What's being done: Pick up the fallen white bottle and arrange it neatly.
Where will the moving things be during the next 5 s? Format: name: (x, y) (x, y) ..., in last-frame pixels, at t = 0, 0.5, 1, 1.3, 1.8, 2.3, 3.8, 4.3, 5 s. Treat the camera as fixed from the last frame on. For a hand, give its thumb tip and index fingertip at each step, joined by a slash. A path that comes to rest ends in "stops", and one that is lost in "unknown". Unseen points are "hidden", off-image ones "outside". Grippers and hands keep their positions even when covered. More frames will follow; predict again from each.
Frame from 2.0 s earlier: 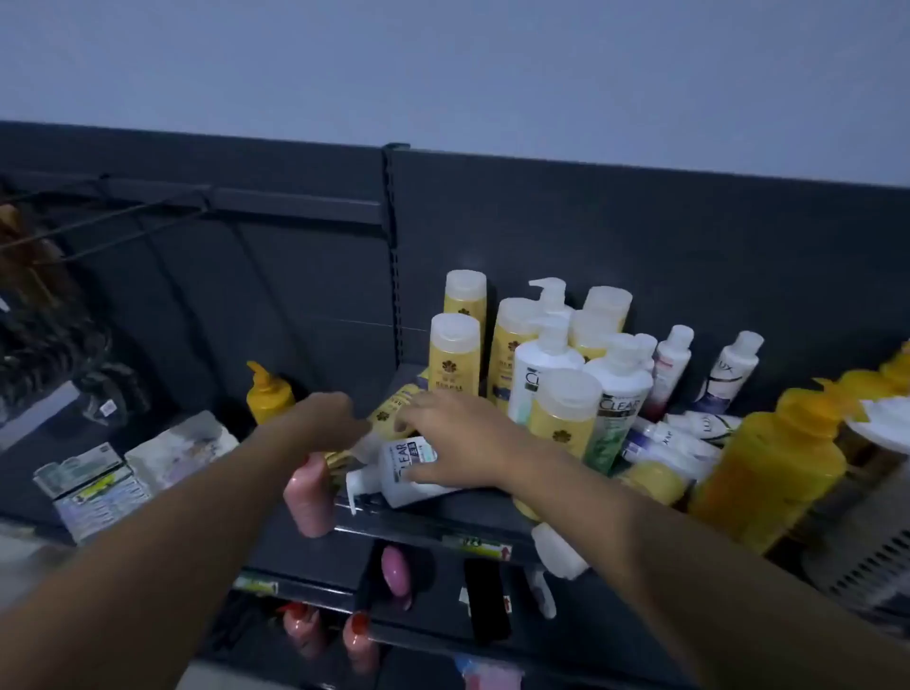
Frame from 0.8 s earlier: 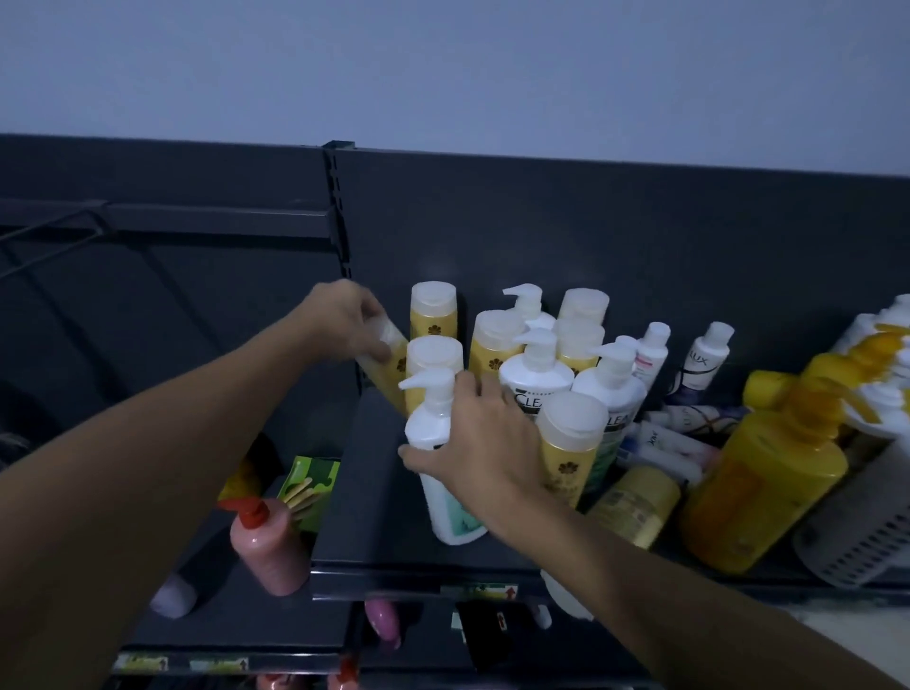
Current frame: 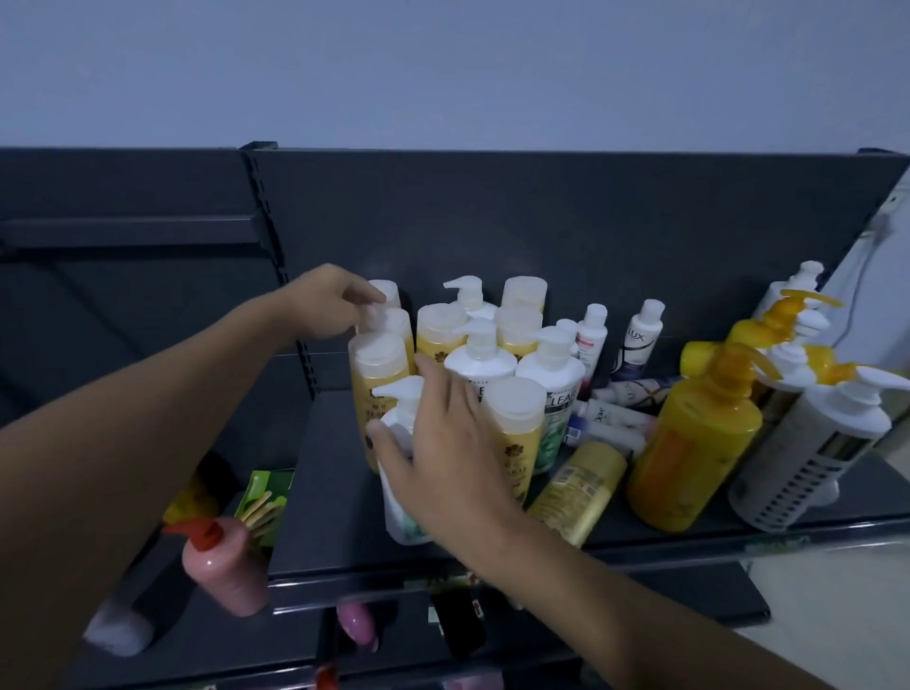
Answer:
white CLEAR pump bottle: (404, 469) (419, 469) (381, 508) (442, 491) (467, 469) (510, 475) (605, 481) stops
yellow Herbal bottle with white cap: (516, 441) (501, 458) (427, 466) (383, 469) (383, 469) (383, 469) (395, 467) (390, 474) (387, 472)
yellow Herbal bottle with white cap: (572, 505) (572, 505) (572, 505) (572, 505) (576, 515) (614, 416) (492, 461) (465, 464) (461, 464)
left hand: (369, 312)/(386, 303) (438, 423)/(409, 398) (401, 450)/(388, 422) (475, 436)/(447, 398) (517, 418)/(482, 389) (561, 423)/(539, 398) (413, 426)/(411, 382) (407, 432)/(411, 381) (456, 307)/(453, 298)
right hand: (375, 417)/(418, 349) (501, 449)/(491, 391) (401, 427)/(390, 406) (491, 475)/(476, 418) (579, 568)/(536, 506) (611, 413)/(615, 365) (503, 457)/(484, 407) (473, 452)/(452, 403) (529, 300)/(521, 281)

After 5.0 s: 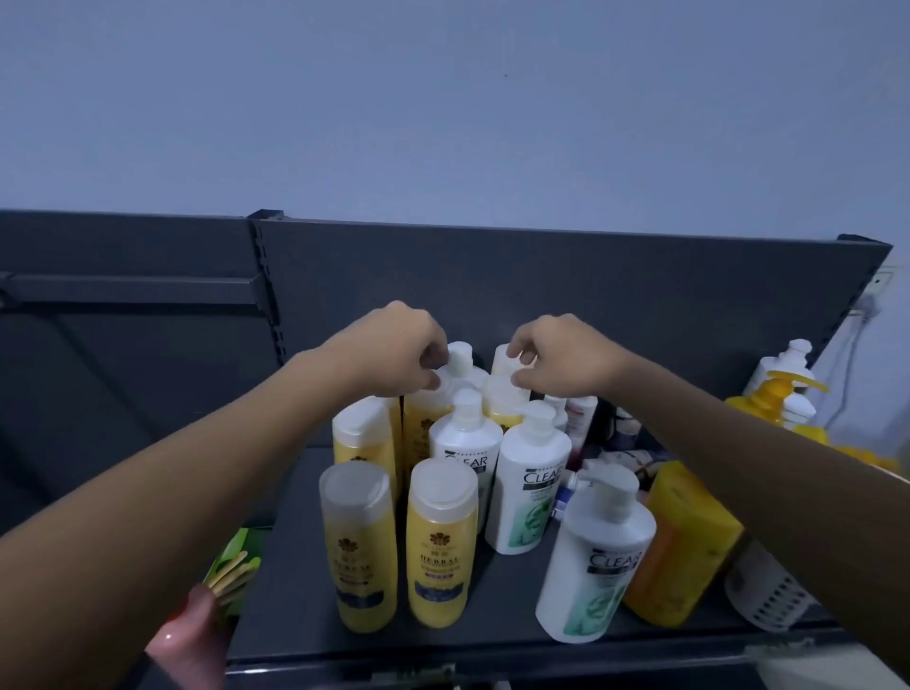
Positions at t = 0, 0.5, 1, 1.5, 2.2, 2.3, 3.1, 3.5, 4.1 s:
yellow Herbal bottle with white cap: (506, 398) (502, 400) (562, 370) (604, 324) (468, 385) (454, 424) (453, 437) stops
yellow Herbal bottle with white cap: (509, 361) (509, 361) (509, 361) (509, 361) (509, 361) (509, 361) (509, 361) (508, 368) (488, 384)
white CLEAR pump bottle: (465, 448) (472, 454) (489, 450) (511, 417) stops
white CLEAR pump bottle: (461, 370) (461, 370) (461, 370) (461, 370) hidden hidden (475, 392) (469, 385) (438, 312)
left hand: (441, 380)/(439, 369) (486, 423)/(462, 405) (510, 407)/(497, 384) (541, 398)/(530, 370) (406, 333)/(404, 329) (405, 334)/(405, 330) (480, 354)/(467, 341) (453, 349)/(449, 345) (427, 251)/(428, 241)
right hand: (514, 374)/(508, 353) (506, 406)/(497, 379) (575, 341)/(562, 322) (619, 268)/(602, 246) (489, 333)/(469, 309) (465, 399)/(450, 367) (520, 333)/(516, 320) (529, 361)/(509, 352) (502, 359)/(470, 346)

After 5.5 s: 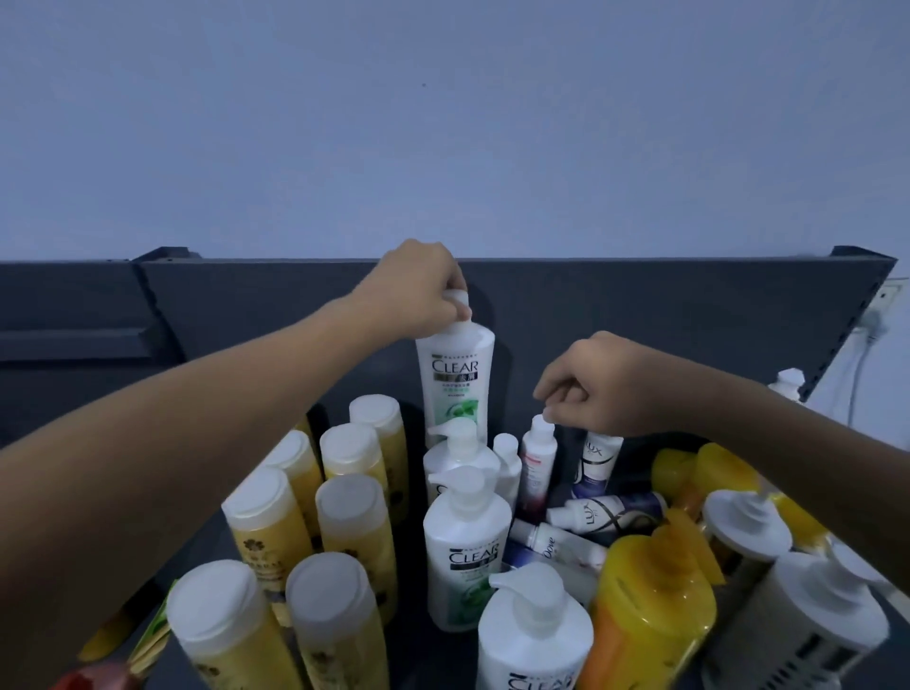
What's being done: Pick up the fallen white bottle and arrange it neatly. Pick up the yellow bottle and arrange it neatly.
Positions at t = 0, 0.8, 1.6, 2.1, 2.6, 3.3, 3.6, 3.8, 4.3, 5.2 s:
white CLEAR pump bottle: (533, 640) (533, 640) (525, 666) (469, 647) (462, 645) stops
white CLEAR pump bottle: (455, 377) (446, 427) (446, 417) stops
large yellow pump bottle: (651, 612) (651, 612) (649, 627) (647, 627) (828, 675) outside outside outside (866, 681) (719, 635)
white pump bottle with gold band: (796, 633) (796, 633) (796, 633) (796, 633) (807, 638) (823, 645) (855, 637) (884, 630) stops
left hand: (459, 306)/(461, 299) (457, 405)/(449, 384) (563, 630)/(542, 582) (506, 602)/(514, 550) (717, 591)/(698, 554) outside/(853, 555) outside/(875, 557) outside/(900, 558) (703, 528)/(705, 539) (889, 561)/(751, 466)
right hand: (544, 406)/(535, 394) (597, 435)/(584, 424) (681, 609)/(647, 554) (690, 553)/(680, 555) outside/(902, 557) outside outside outside outside outside

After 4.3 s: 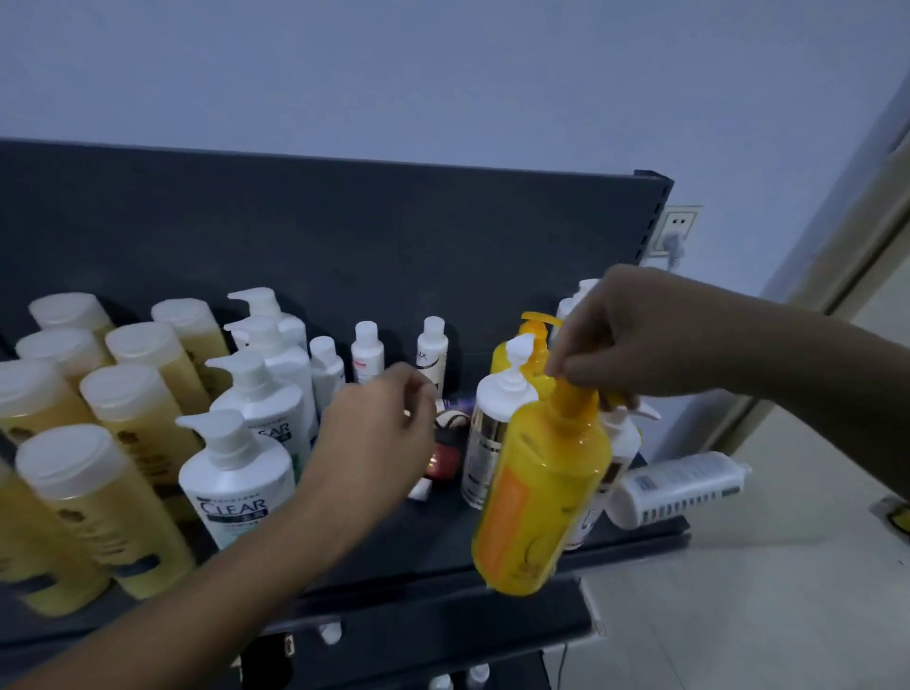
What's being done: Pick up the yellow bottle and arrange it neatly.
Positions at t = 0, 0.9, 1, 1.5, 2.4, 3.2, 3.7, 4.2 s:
large yellow pump bottle: (540, 491) (471, 477) stops
large yellow pump bottle: (581, 397) (581, 397) (581, 397) (581, 397) (581, 393) (525, 338) (515, 323) (515, 323)
white pump bottle with gold band: (495, 427) (495, 427) (495, 427) (495, 427) (495, 427) (495, 427) (495, 427) (536, 431)
white pump bottle with gold band: (677, 488) (677, 488) (677, 488) (708, 464) (723, 428) (648, 390) (700, 391) (700, 391)
left hand: (424, 382)/(432, 394) (534, 388)/(470, 331) (563, 321)/(512, 289) (660, 373)/(645, 364) (622, 403)/(619, 385) (541, 312)/(526, 291) (569, 307)/(527, 306) (546, 360)/(524, 358)
right hand: (566, 361)/(554, 383) (719, 315)/(706, 311) (712, 357)/(707, 353) (695, 492)/(670, 452) (762, 453)/(775, 443) (636, 362)/(661, 356) (680, 345)/(654, 356) (621, 405)/(624, 394)

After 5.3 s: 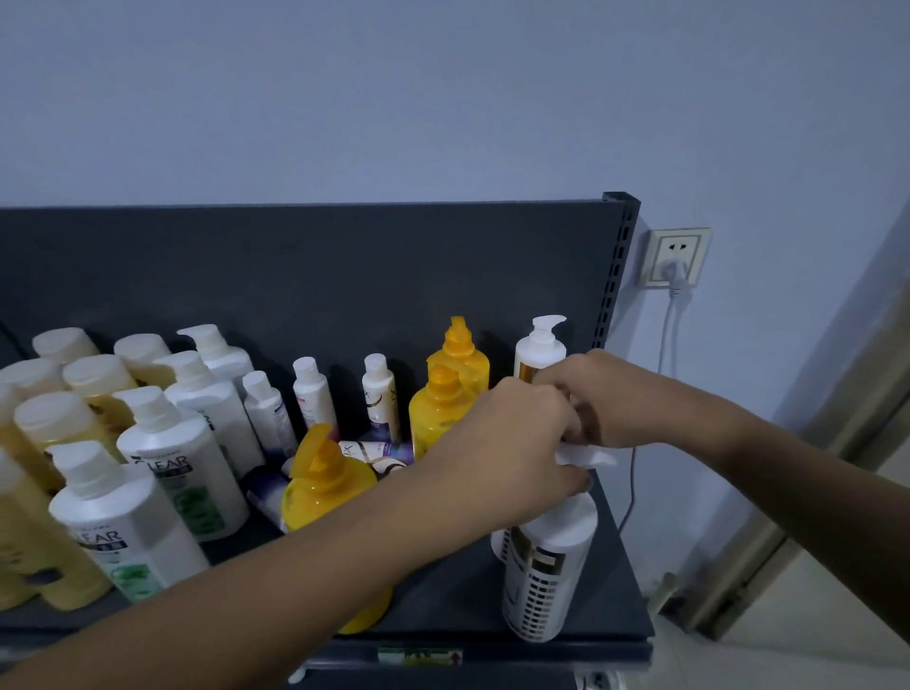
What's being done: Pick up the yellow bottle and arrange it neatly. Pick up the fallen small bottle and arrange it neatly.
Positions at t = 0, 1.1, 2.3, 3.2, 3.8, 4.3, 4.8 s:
large yellow pump bottle: (331, 512) (303, 528) (327, 519) stops
white pump bottle with gold band: (506, 541) (538, 434) stops
white pump bottle with gold band: (549, 558) (484, 527) stops
small white and blue bottle: (267, 492) (267, 492) (264, 496) (229, 529) stops
small white and pink Dove bottle: hidden (296, 490) (296, 490) (301, 499) (299, 529) stops
small white LUX bottle: (375, 457) (375, 457) (344, 457) (351, 456) (355, 456) (349, 449) (377, 528)
left hand: (589, 463)/(558, 456) (229, 460)/(230, 448) (244, 589)/(285, 556) (215, 483)/(237, 451) (204, 471)/(236, 426) (135, 429)/(162, 400) (221, 391)/(235, 377)
right hand: (548, 434)/(547, 422) (314, 460)/(312, 440) (305, 446)/(320, 436) (286, 510)/(302, 473) (360, 462)/(356, 430) (329, 452)/(331, 446) (344, 518)/(363, 479)

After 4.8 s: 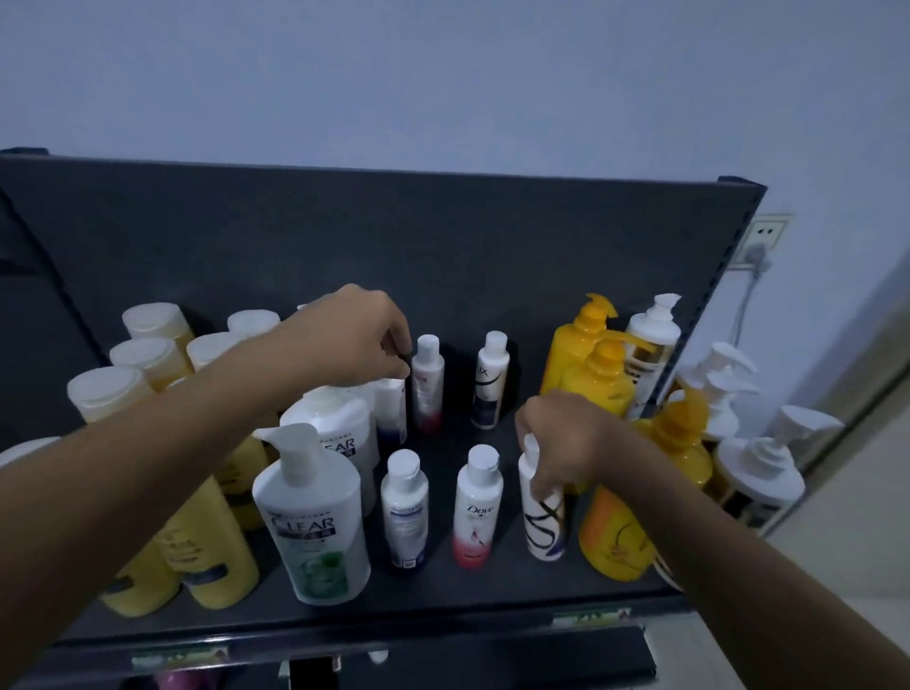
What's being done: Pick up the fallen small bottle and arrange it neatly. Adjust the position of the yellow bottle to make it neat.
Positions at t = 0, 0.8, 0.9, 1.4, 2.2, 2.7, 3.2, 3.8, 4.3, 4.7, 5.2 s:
yellow Herbal bottle with white cap: (131, 576) (131, 576) (131, 576) (131, 576) (131, 576) (131, 576) (131, 576) (131, 576) (70, 539) (107, 530) (111, 532)
yellow Herbal bottle with white cap: (199, 548) (199, 548) (199, 548) (199, 548) (199, 548) (199, 548) (199, 548) (199, 548) (143, 533) (187, 523) (201, 522)
small white and pink Dove bottle: (428, 383) (427, 383) (427, 386) (450, 405) (463, 434) stops
small white LUX bottle: (489, 380) (490, 376) (489, 381) (518, 415) (529, 432) stops
small white and blue bottle: (390, 408) (390, 408) (390, 408) (390, 408) (390, 402) (416, 425) (419, 445) (413, 428) stops
left hand: (405, 368)/(410, 354) (430, 344)/(425, 329) (446, 340)/(429, 325) (454, 375)/(463, 367) (408, 371)/(381, 359) (446, 389)/(406, 376) (453, 406)/(401, 401) (236, 371)/(223, 380) (21, 455)/(61, 419) (42, 509)/(108, 433) (51, 507)/(115, 425)
right hand: (536, 492)/(537, 454) (492, 335)/(514, 324) (476, 332)/(501, 329) (532, 381)/(529, 374) (488, 378)/(504, 354) (498, 376)/(513, 369) (507, 374)/(516, 369) (360, 376)/(369, 359) (86, 474)/(135, 405) (119, 524)/(151, 449) (139, 518)/(164, 448)

